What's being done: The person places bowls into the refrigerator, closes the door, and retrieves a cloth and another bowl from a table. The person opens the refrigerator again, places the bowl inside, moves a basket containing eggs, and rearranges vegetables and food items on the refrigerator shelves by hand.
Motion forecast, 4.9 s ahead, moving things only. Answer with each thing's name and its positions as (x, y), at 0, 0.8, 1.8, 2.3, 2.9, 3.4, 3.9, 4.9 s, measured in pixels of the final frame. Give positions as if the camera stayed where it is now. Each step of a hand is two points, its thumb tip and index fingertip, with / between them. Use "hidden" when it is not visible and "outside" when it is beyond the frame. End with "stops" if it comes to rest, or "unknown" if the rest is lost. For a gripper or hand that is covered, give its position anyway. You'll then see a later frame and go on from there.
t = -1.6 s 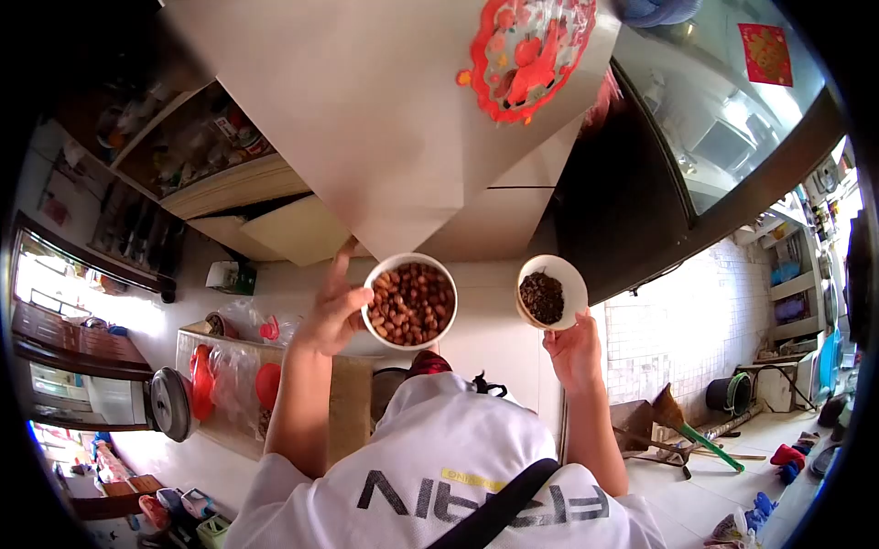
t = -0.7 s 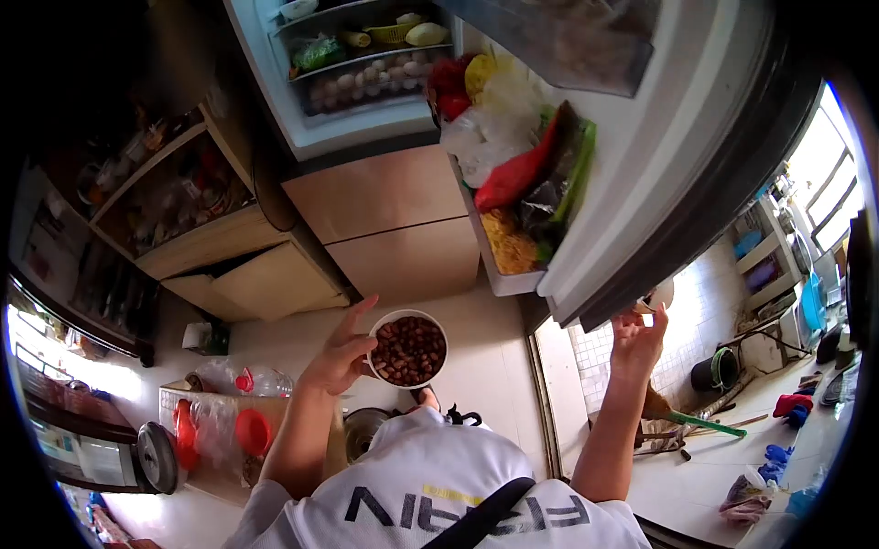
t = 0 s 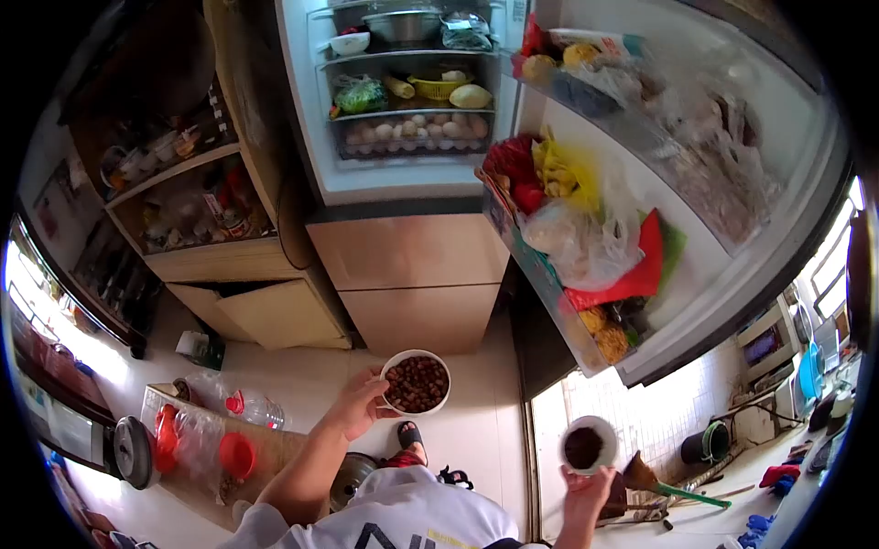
refrigerator upper door with red decoration: (659, 172) (659, 172) (659, 172) (659, 172) (659, 172) (659, 172) (673, 147) (374, 75)
white bowl of peanuts: (415, 383) (355, 187) (378, 44) (377, 43) (380, 43) (380, 43) (380, 43) hidden
floral bowl of dark pickled greens: (588, 445) (433, 174) (422, 36) (429, 38) (425, 39) (425, 39) (425, 39) hidden
left hand: (384, 382)/(391, 370) (330, 185)/(335, 186) (360, 32)/(366, 40) (376, 40)/(358, 51) (392, 130)/(390, 125) (420, 276)/(422, 269) (488, 370)/(486, 358) (333, 322)/(322, 320)
right hand: (602, 466)/(603, 452) (458, 186)/(452, 188) (430, 23)/(431, 32) (428, 46)/(445, 43) (401, 175)/(402, 172) (462, 315)/(459, 319) (572, 475)/(553, 453) (416, 375)/(419, 353)

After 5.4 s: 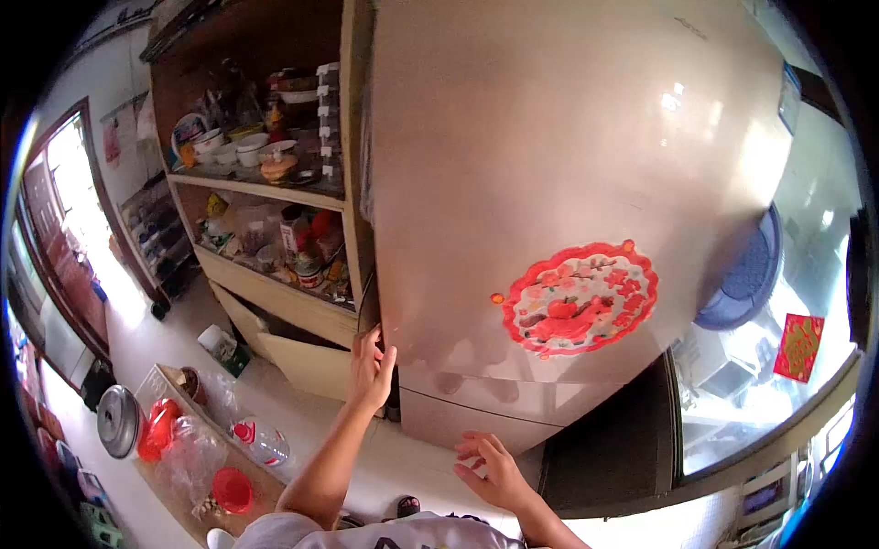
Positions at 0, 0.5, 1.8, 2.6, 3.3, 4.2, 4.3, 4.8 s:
left hand: (393, 347)/(384, 335) (385, 498)/(366, 486) unknown
right hand: (458, 468)/(462, 451) (452, 471)/(441, 453) unknown

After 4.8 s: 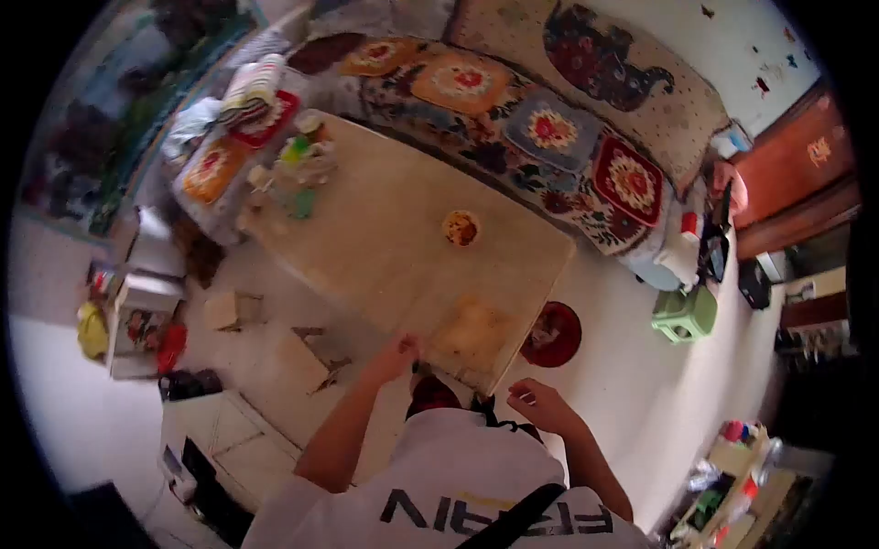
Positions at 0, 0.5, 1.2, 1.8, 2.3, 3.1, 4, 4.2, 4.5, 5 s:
bowl with red-brown sauce leftovers: (460, 228) (460, 228) (481, 276) (606, 483) outside outside outside outside outside hidden
left hand: (416, 345)/(416, 341) (426, 212)/(430, 222) (459, 240)/(468, 255) (613, 469)/(615, 461) outside outside unknown
right hand: (509, 400)/(513, 391) (504, 229)/(501, 236) (517, 268)/(504, 270) (633, 510)/(625, 488) outside outside outside outside unknown

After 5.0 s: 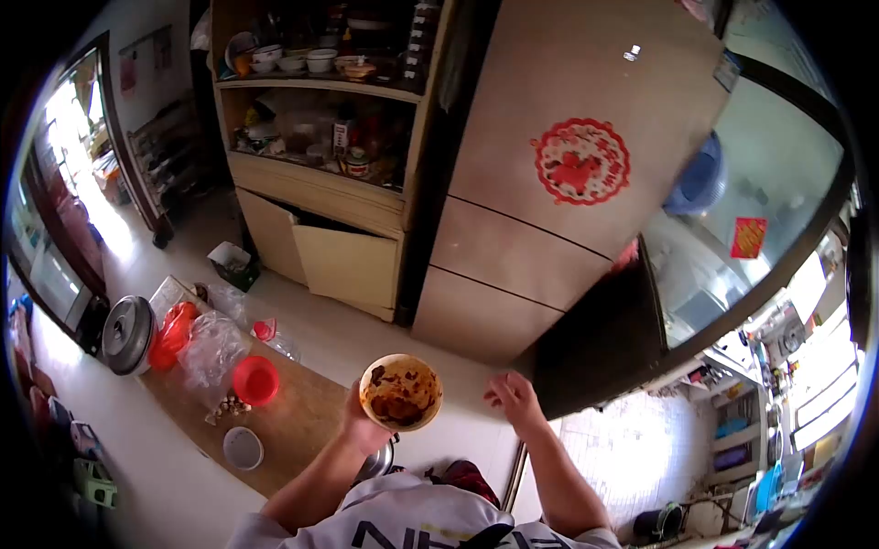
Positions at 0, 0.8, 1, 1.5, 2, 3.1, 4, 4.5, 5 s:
refrigerator upper door with red decoration: (584, 117) (560, 115) (562, 116) (584, 122) (684, 182) (747, 245) stops
bowl with red-brown sauce leftovers: (400, 393) (414, 331) (414, 336) (382, 336) (435, 344) (550, 246) (567, 131) (558, 127) (558, 127)
left hand: (362, 377)/(398, 370) (384, 348)/(395, 324) (384, 350)/(395, 327) (345, 343)/(369, 323) (397, 337)/(431, 330) (514, 235)/(546, 236) (544, 119)/(549, 124) (541, 134)/(543, 129) (534, 131)/(534, 126)
right hand: (492, 378)/(488, 384) (452, 182)/(446, 172) (452, 183)/(445, 171) (453, 243)/(453, 223) (557, 399)/(551, 376) (612, 335)/(637, 311) (565, 142)/(580, 139) (560, 137)/(574, 137) (562, 145)/(574, 139)

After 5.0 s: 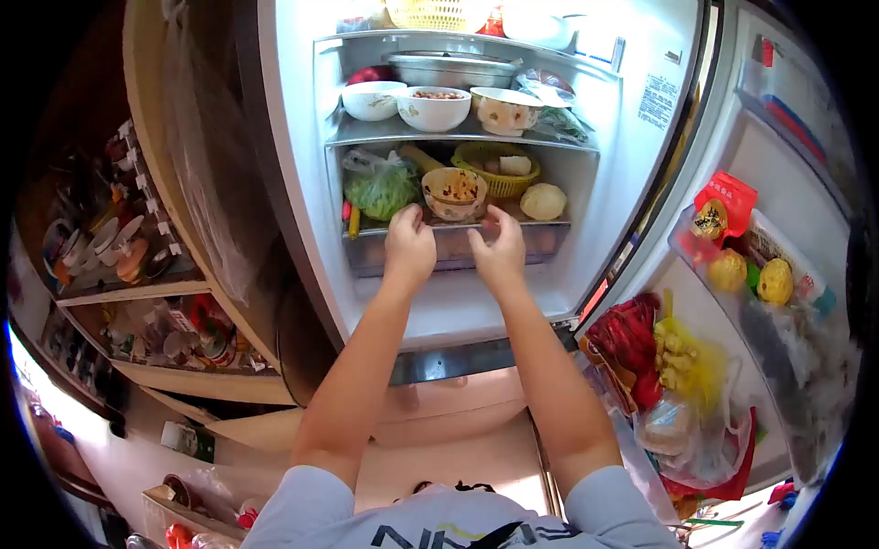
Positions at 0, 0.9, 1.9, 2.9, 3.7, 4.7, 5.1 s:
pinkish-gray cleaning cloth: hidden hidden (803, 460) (803, 460) (810, 442) (776, 448) (738, 483)
left hand: (420, 224)/(416, 210) (482, 348)/(485, 329) outside (742, 428)/(744, 423) (776, 407)/(776, 408) (771, 460)/(768, 464) (736, 484)/(731, 493)
right hand: (475, 231)/(490, 210) (511, 420)/(533, 398) outside (783, 454)/(782, 455) (805, 441)/(802, 445) (775, 444)/(771, 457) (732, 485)/(727, 495)

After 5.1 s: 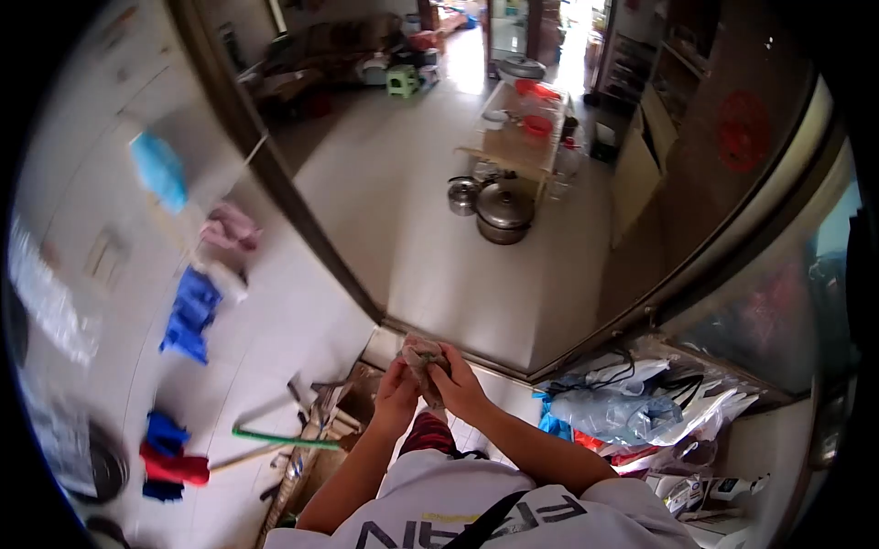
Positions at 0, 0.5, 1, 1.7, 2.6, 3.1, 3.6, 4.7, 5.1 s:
refrigerator upper door with red decoration: (749, 117) (749, 117) (749, 117) (763, 132) (708, 67) (763, 83) (826, 194) (790, 137) (790, 137)
bowl with red-brown sauce leftovers: hidden hidden hidden hidden hidden (743, 101) (743, 101) (766, 117) (770, 118)
pinkish-gray cleaning cloth: (424, 368) (496, 167) (570, 119) (645, 104) (637, 99) (636, 103) (667, 102) (779, 157) (778, 175)
left hand: (415, 379)/(418, 354) (486, 175)/(497, 166) (559, 115)/(565, 118) (636, 104)/(642, 110) (634, 99)/(641, 105) (636, 103)/(647, 113) (656, 109)/(662, 119) (766, 155)/(772, 146) (769, 154)/(773, 145)
right hand: (430, 367)/(426, 347) (497, 181)/(500, 172) (596, 129)/(602, 127) (687, 132)/(693, 134) (602, 106)/(610, 105) (592, 88)/(593, 89) (583, 90)/(576, 93) (775, 156)/(784, 170) (771, 171)/(778, 179)

